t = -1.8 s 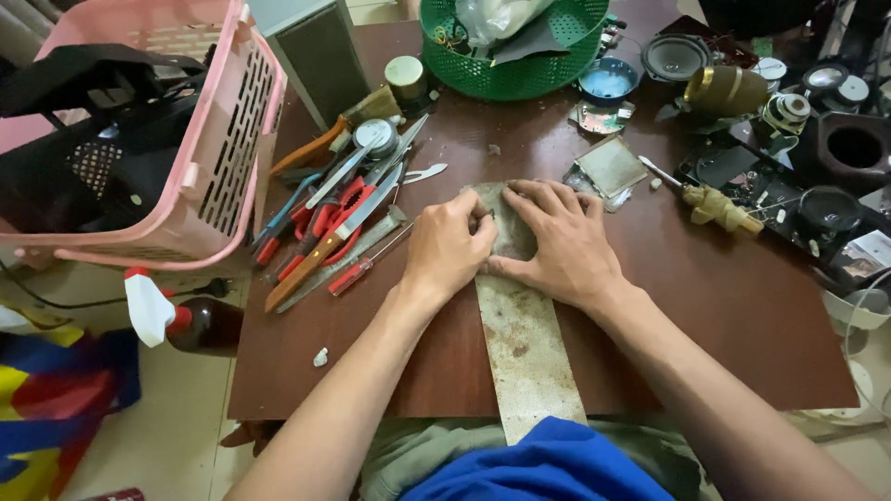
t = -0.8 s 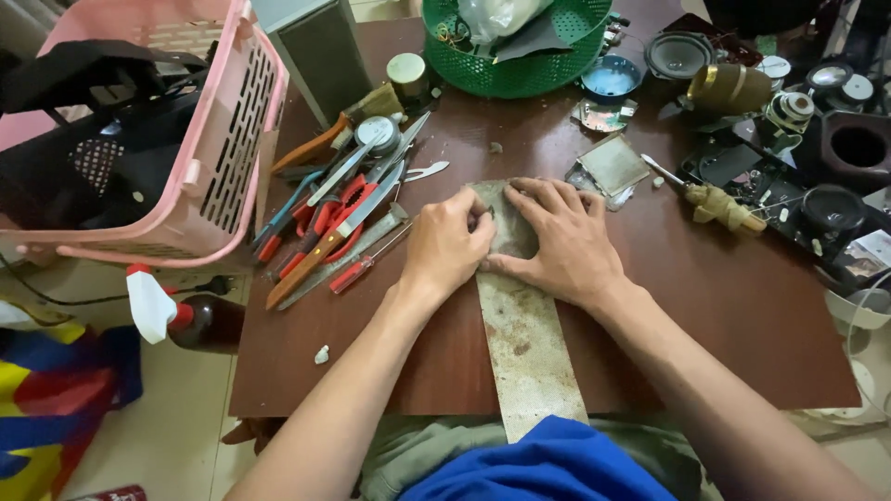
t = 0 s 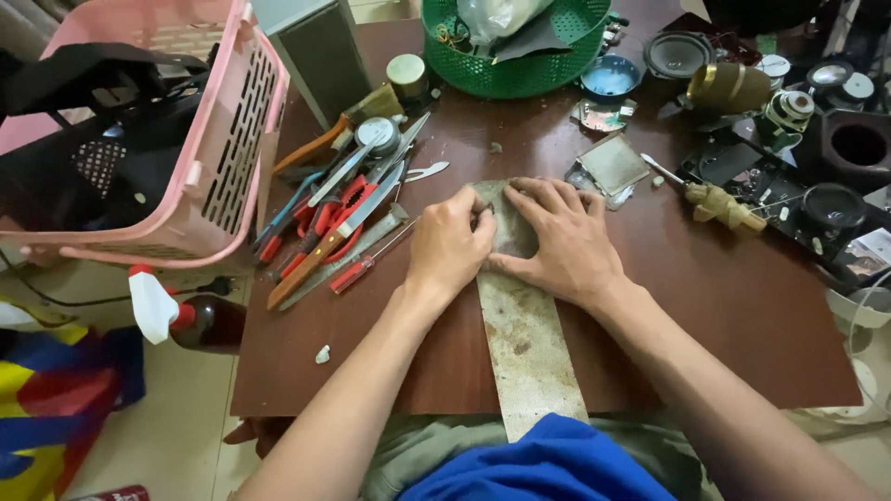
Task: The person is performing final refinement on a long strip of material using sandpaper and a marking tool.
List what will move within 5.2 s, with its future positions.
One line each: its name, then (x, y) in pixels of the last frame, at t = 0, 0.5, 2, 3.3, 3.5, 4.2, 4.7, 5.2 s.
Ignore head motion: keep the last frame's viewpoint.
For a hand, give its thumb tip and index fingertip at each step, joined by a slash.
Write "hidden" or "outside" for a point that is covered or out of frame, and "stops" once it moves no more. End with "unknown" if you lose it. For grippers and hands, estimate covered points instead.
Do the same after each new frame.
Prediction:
left hand: (489, 216)/(483, 216) (493, 217)/(487, 217) (496, 216)/(490, 218) (496, 211)/(491, 213) (496, 212)/(490, 216) (477, 216)/(473, 216) (462, 219)/(459, 225) (484, 211)/(480, 212)

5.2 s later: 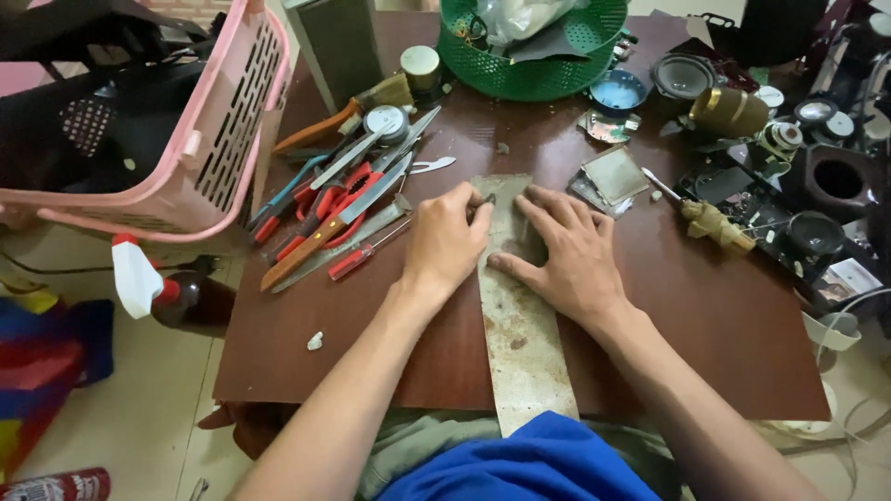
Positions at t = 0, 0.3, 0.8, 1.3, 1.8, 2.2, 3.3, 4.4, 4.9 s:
long worn sandpaper strip: (519, 309) (520, 310) (551, 310) (569, 286) (570, 284) stops
double-edge razor blade: (489, 199) (494, 198) (437, 253) stops
slim metal tweezers: (349, 157) (349, 157) (349, 157) (349, 157) (349, 157) (349, 157) (388, 161) (482, 231) (478, 247)
wooden-handled knife: (338, 221) (338, 221) (338, 221) (340, 219) (331, 228) (342, 240) (357, 239) stops
left hand: (492, 208)/(487, 208) (497, 209)/(492, 213) (431, 245)/(425, 241) (380, 224)/(367, 205) (375, 210)/(374, 206) (394, 225)/(392, 217) (390, 183)/(387, 179) (498, 223)/(493, 221) (497, 229)/(495, 231)
right hand: (495, 261)/(518, 201) (496, 259)/(517, 202) (513, 258)/(508, 202) (522, 265)/(508, 221) (523, 262)/(511, 221) (517, 259)/(511, 220) (516, 258)/(520, 204) (508, 252)/(516, 216) (508, 250)/(517, 215)

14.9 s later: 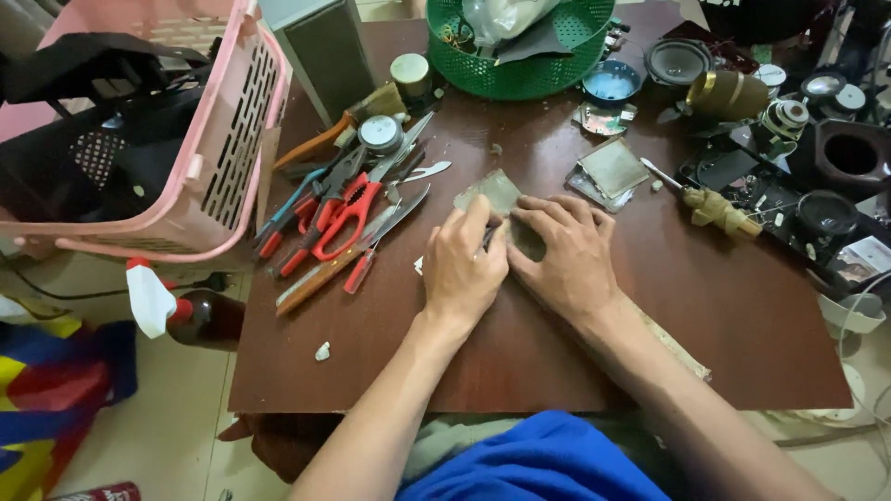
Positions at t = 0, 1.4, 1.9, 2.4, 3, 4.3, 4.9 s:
right hand: (506, 245)/(515, 216) (510, 250)/(536, 221) stops

